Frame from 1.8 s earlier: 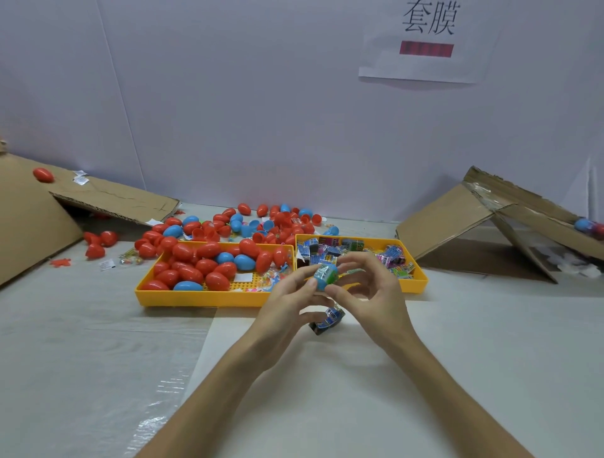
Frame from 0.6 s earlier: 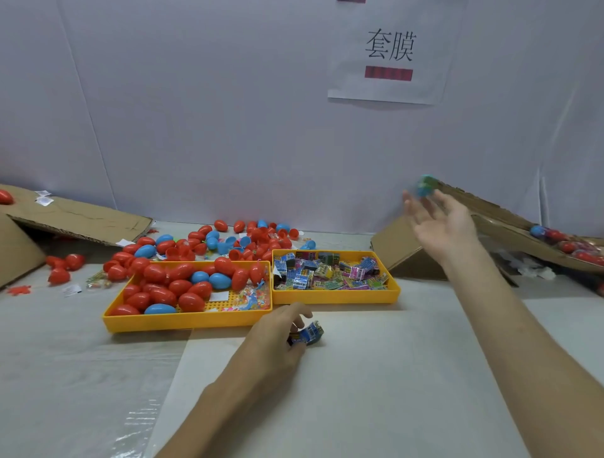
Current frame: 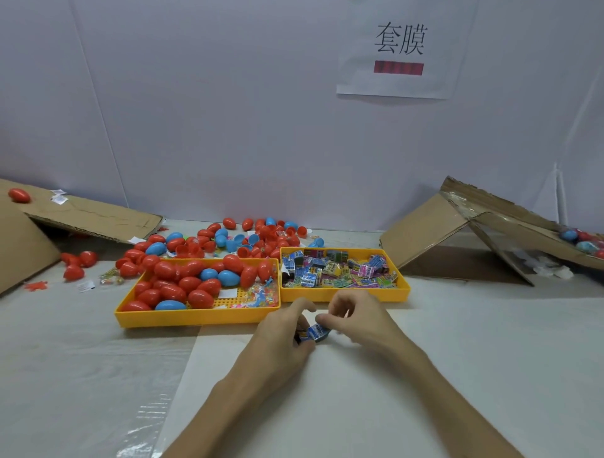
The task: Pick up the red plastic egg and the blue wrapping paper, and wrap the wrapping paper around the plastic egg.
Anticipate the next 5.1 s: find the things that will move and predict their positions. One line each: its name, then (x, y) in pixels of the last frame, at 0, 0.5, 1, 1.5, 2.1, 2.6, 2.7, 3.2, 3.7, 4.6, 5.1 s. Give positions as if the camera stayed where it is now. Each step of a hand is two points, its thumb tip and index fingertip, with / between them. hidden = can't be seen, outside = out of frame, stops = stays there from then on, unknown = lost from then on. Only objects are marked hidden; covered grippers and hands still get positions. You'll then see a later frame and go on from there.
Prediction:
blue wrapping sleeve: (317, 331) (318, 332) (338, 301) (314, 295) (321, 304) (317, 306) (318, 307) (318, 308) (311, 306) (309, 294) (315, 299)
left hand: (313, 338)/(318, 311) (316, 339)/(318, 312) (316, 338)/(318, 311) (306, 298)/(312, 303) (316, 304)/(318, 310) (311, 307)/(307, 310) (311, 307)/(307, 311) (319, 310)/(321, 291) (305, 303)/(305, 300) (308, 300)/(307, 302) (310, 302)/(315, 299)
right hand: (314, 315)/(330, 320) (320, 322)/(326, 327) (348, 293)/(347, 297) (318, 298)/(322, 298) (320, 296)/(319, 302) (322, 301)/(316, 304) (322, 301)/(316, 300) (320, 298)/(313, 296) (319, 300)/(310, 296) (311, 302)/(308, 297) (317, 296)/(317, 294)

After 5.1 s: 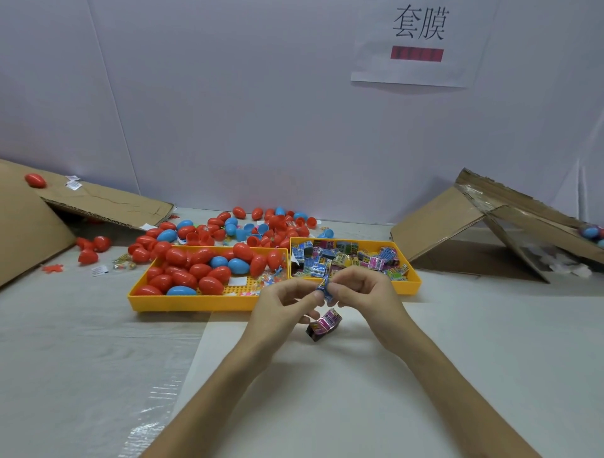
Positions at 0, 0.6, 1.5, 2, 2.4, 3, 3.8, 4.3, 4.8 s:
blue wrapping sleeve: (326, 289) (325, 289) (314, 295) (321, 299) (321, 300) (317, 293) (335, 280) (342, 265) (344, 263)
red plastic egg: (243, 252) (243, 252) (243, 252) (243, 252) (243, 252) (243, 252) (282, 246) (312, 242) (321, 263)
left hand: (321, 292)/(325, 289) (315, 289)/(320, 294) (298, 295)/(303, 300) (317, 304)/(318, 292) (311, 307)/(318, 298) (312, 299)/(318, 290) (259, 257)/(260, 241) (308, 248)/(310, 229) (320, 265)/(321, 250)
right hand: (327, 286)/(327, 284) (330, 281)/(323, 290) (329, 278)/(330, 285) (324, 298)/(331, 285) (320, 301)/(326, 286) (322, 302)/(321, 275) (339, 281)/(339, 249) (348, 278)/(350, 244) (356, 272)/(352, 240)

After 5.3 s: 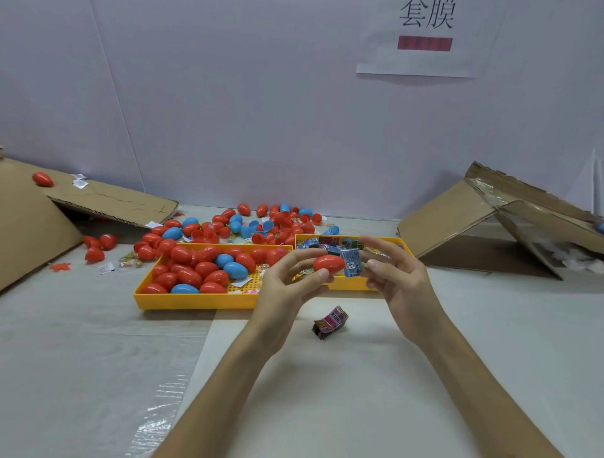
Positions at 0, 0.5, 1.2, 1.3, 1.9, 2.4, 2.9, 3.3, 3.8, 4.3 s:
blue wrapping sleeve: (351, 263) (351, 263) (346, 267) (345, 268) (344, 272) (333, 265) (337, 271) stops
red plastic egg: (328, 264) (327, 264) (328, 272) (329, 274) (325, 276) (318, 271) (324, 273) stops
left hand: (330, 269)/(328, 249) (329, 269)/(327, 248) (335, 278)/(331, 257) (334, 279)/(331, 259) (336, 280)/(331, 260) (334, 275)/(325, 255) (335, 279)/(333, 256) (333, 278)/(332, 255) (330, 278)/(329, 255) (333, 282)/(333, 256)
right hand: (366, 262)/(359, 237) (370, 261)/(359, 237) (364, 264)/(354, 238) (361, 266)/(354, 238) (356, 271)/(356, 253) (343, 283)/(346, 265) (341, 274)/(344, 263) (341, 275)/(345, 260) (342, 274)/(344, 263) (341, 277)/(342, 265)

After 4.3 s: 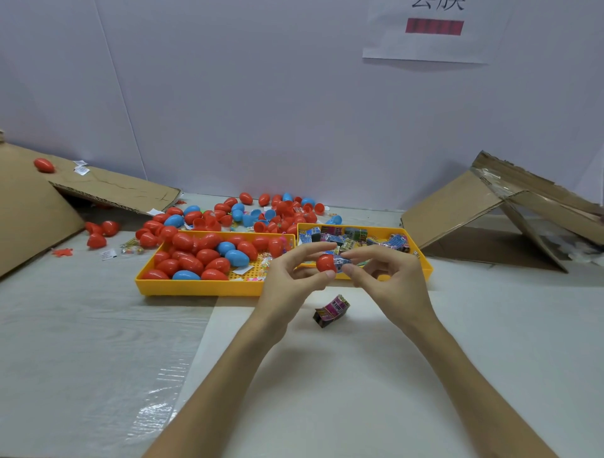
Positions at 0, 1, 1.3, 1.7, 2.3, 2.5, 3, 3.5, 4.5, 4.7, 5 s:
blue wrapping sleeve: (340, 263) (328, 244) (331, 245) (331, 248) stops
left hand: (335, 270)/(336, 244) (324, 258)/(322, 246) (331, 262)/(330, 249) (332, 261)/(332, 250) (323, 254)/(332, 250) (323, 253)/(332, 248) (324, 256)/(342, 255) (327, 253)/(348, 255) (322, 251)/(349, 254) (321, 252)/(351, 259) (323, 253)/(355, 261)
right hand: (343, 265)/(345, 253) (330, 275)/(339, 254) (331, 270)/(344, 247) (335, 270)/(344, 250) (332, 268)/(341, 246) (334, 268)/(344, 248) (336, 266)/(339, 248) (340, 266)/(343, 250) (336, 266)/(343, 244) (341, 266)/(343, 249) (343, 266)/(346, 251)

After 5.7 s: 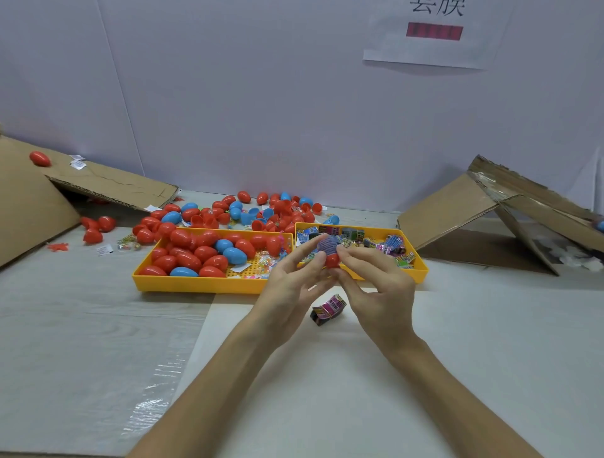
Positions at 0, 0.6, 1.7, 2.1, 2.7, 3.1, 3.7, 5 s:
blue wrapping sleeve: (327, 246) (329, 251) (339, 256) (338, 256) (328, 246) (330, 250) (329, 244) (327, 255)
left hand: (327, 254)/(330, 236) (324, 252)/(332, 234) (343, 272)/(342, 240) (341, 271)/(339, 239) (332, 259)/(327, 229) (332, 265)/(332, 237) (329, 258)/(323, 229) (324, 256)/(326, 243)
right hand: (339, 267)/(343, 247) (346, 258)/(346, 250) (353, 264)/(354, 268) (351, 268)/(352, 271) (339, 265)/(335, 239) (342, 264)/(341, 246) (337, 263)/(347, 228) (333, 269)/(334, 251)

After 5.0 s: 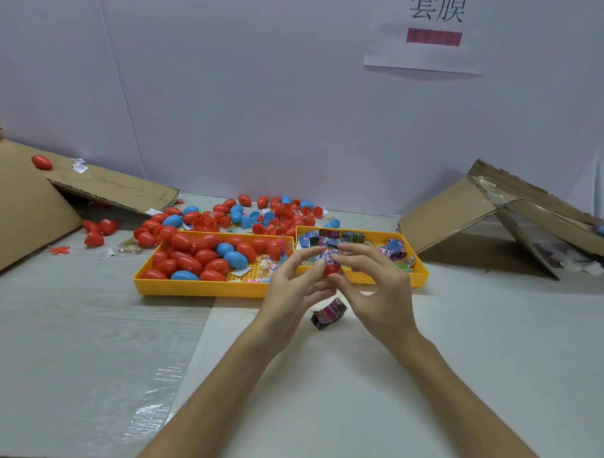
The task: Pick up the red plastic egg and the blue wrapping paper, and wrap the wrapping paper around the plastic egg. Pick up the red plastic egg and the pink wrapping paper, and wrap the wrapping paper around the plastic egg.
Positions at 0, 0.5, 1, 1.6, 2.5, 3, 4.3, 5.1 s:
blue wrapping sleeve: (328, 259) (331, 261) (353, 255) (506, 168) hidden hidden hidden hidden
red plastic egg: (330, 266) (332, 268) (349, 256) (506, 170) hidden hidden hidden hidden
pink wrapping sleeve: (329, 314) (329, 314) (329, 314) (340, 315) (339, 309) (353, 290) (346, 279) (339, 285)
left hand: (325, 260)/(327, 247) (330, 262)/(329, 248) (336, 273)/(333, 265) (344, 321)/(352, 296) (340, 316)/(345, 287) (353, 284)/(346, 280) (336, 279)/(338, 284) (331, 280)/(330, 279)
right hand: (334, 273)/(335, 255) (334, 275)/(335, 259) (356, 257)/(356, 240) (470, 185)/(459, 184) (339, 298)/(345, 305) (351, 276)/(353, 281) (349, 275)/(346, 278) (343, 283)/(340, 283)

